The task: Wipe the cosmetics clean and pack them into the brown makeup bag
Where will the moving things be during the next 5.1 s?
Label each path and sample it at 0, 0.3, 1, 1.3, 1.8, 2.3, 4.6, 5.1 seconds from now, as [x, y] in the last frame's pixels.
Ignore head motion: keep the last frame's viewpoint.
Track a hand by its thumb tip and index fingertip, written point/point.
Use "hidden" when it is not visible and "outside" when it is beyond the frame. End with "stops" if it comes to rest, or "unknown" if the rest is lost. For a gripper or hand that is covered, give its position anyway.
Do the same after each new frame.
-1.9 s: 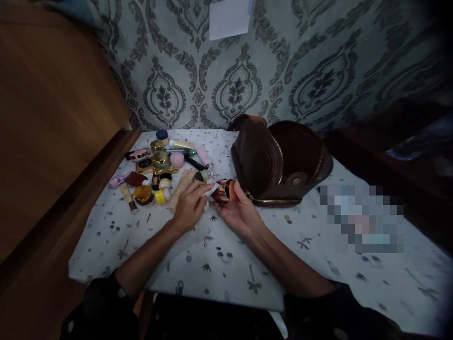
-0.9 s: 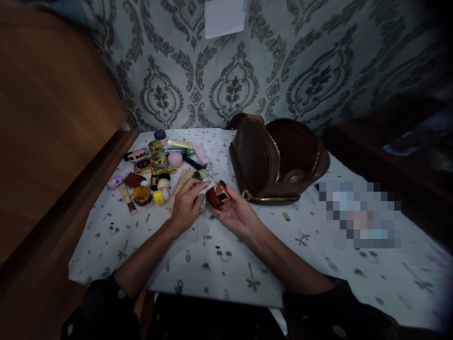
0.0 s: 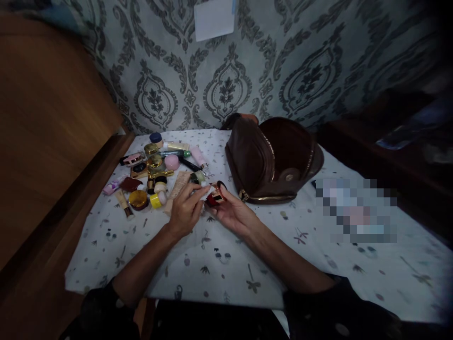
red jar with rose-gold lid: [216, 195] [218, 193] [223, 193] [222, 198] [222, 195] [233, 191] hidden hidden
white wipe: [207, 194] [208, 192] [223, 209] [218, 202] [211, 228] [226, 231] [206, 211] [154, 157]
left hand: [199, 197]/[212, 187] [201, 198]/[213, 186] [216, 212]/[228, 211] [210, 209]/[222, 207] [219, 212]/[218, 204] [241, 208]/[229, 185] [217, 185]/[217, 180] [162, 159]/[157, 154]
right hand: [217, 185]/[214, 186] [220, 183]/[218, 184] [218, 188]/[213, 189] [217, 194]/[217, 193] [228, 179]/[216, 185] [233, 213]/[228, 177] unknown

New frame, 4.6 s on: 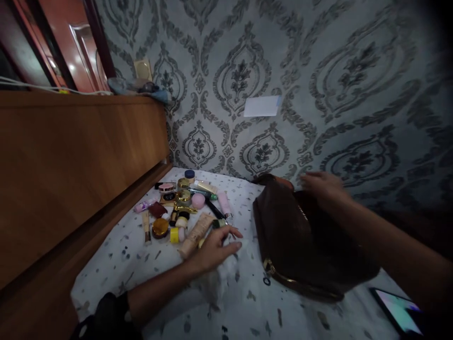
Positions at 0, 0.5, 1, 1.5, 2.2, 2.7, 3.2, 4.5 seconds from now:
white wipe: [223, 269] [185, 191] [179, 197] [200, 240] [214, 283] [214, 277] [206, 261] [210, 259]
frosted jar with gold lid: [184, 196] [184, 196] [185, 195] [210, 245] [225, 284] [224, 282] [224, 265] [228, 266]
left hand: [241, 244]/[241, 238] [191, 195]/[189, 189] [191, 193]/[189, 185] [212, 255]/[214, 227] [217, 267]/[221, 257] [213, 252]/[209, 252] [208, 240]/[207, 244] [215, 262]/[216, 240]

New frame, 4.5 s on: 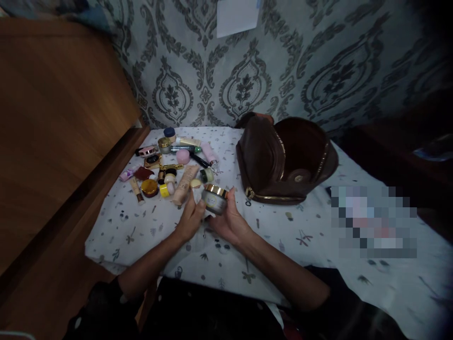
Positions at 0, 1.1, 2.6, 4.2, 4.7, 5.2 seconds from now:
white wipe: [199, 198] [203, 219] [204, 227] [207, 216] [208, 212] [208, 227]
frosted jar with gold lid: [214, 198] [207, 194] [312, 128] hidden hidden hidden
left hand: [203, 198]/[203, 184] [206, 203]/[205, 186] [208, 192]/[202, 199] [211, 193]/[205, 200] stops
right hand: [230, 184]/[200, 187] [215, 196]/[211, 183] [312, 128]/[322, 108] unknown

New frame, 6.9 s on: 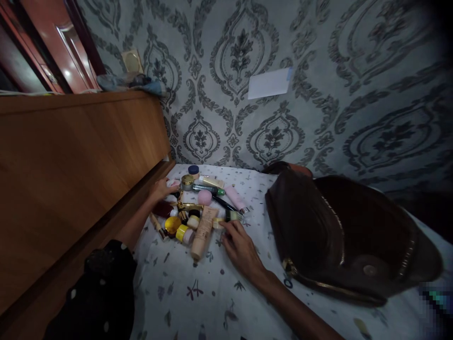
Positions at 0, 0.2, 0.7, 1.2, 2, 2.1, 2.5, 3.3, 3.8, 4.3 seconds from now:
white wipe: hidden [183, 191] [194, 200] [212, 242] [210, 256] [210, 258] [234, 266] [224, 267] [231, 267] [232, 268]
pink round compact: [172, 187] [188, 192] [200, 201] [233, 246] [234, 262] [232, 261] [243, 269] [238, 264] stops
left hand: [182, 187]/[173, 181] [192, 197]/[187, 186] [203, 212]/[201, 192] [213, 244]/[215, 227] [203, 244]/[210, 249] [206, 248]/[214, 254] [232, 270]/[242, 253] [224, 254]/[228, 246] [233, 252]/[239, 254] [235, 258]/[236, 257]
right hand: [225, 235]/[217, 224] [226, 234]/[218, 223] [225, 232]/[220, 225] [237, 258]/[234, 249] [235, 274]/[231, 258] [235, 274]/[231, 259] [237, 275]/[234, 263] [230, 282]/[233, 251] stops

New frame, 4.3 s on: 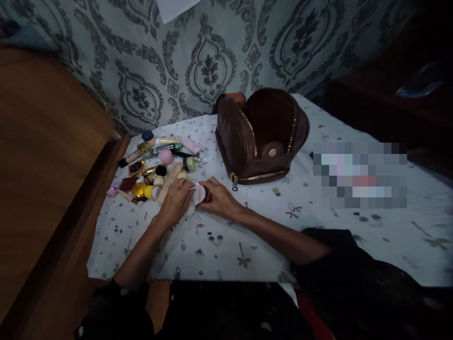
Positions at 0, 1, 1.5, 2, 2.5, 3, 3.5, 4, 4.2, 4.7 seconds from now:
white wipe: [193, 197] [190, 196] [193, 194] [190, 188] [195, 189] [196, 194] [193, 199] [181, 199] [179, 196] [184, 189]
left hand: [193, 189]/[195, 189] [188, 194]/[194, 189] [197, 196]/[200, 185] [183, 193]/[195, 186] [187, 193]/[200, 187] [190, 193]/[204, 191] [187, 199]/[204, 203] [172, 203]/[189, 204] [170, 201]/[187, 198] [177, 192]/[191, 186]

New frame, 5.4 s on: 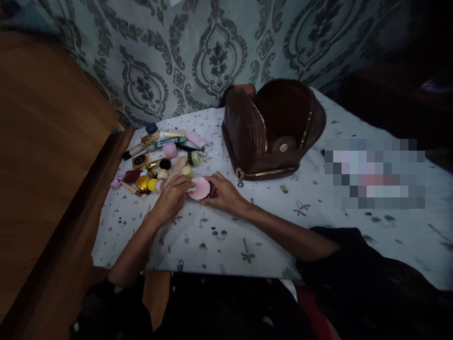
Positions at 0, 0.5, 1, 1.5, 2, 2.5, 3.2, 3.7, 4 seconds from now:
white wipe: [191, 189] [199, 190] [189, 190] [204, 196] [188, 187] [180, 189] [183, 185] stops
left hand: [183, 189]/[198, 188] [192, 190]/[208, 187] [180, 191]/[196, 189] [196, 196]/[212, 194] [180, 191]/[194, 182] [179, 190]/[185, 180] stops
right hand: [200, 201]/[198, 181] [201, 200]/[199, 181] [200, 201]/[198, 182] [203, 200]/[199, 183] [200, 201]/[199, 176] [191, 196]/[194, 190] [201, 195]/[197, 189] [198, 192]/[194, 182] [201, 194]/[203, 192]

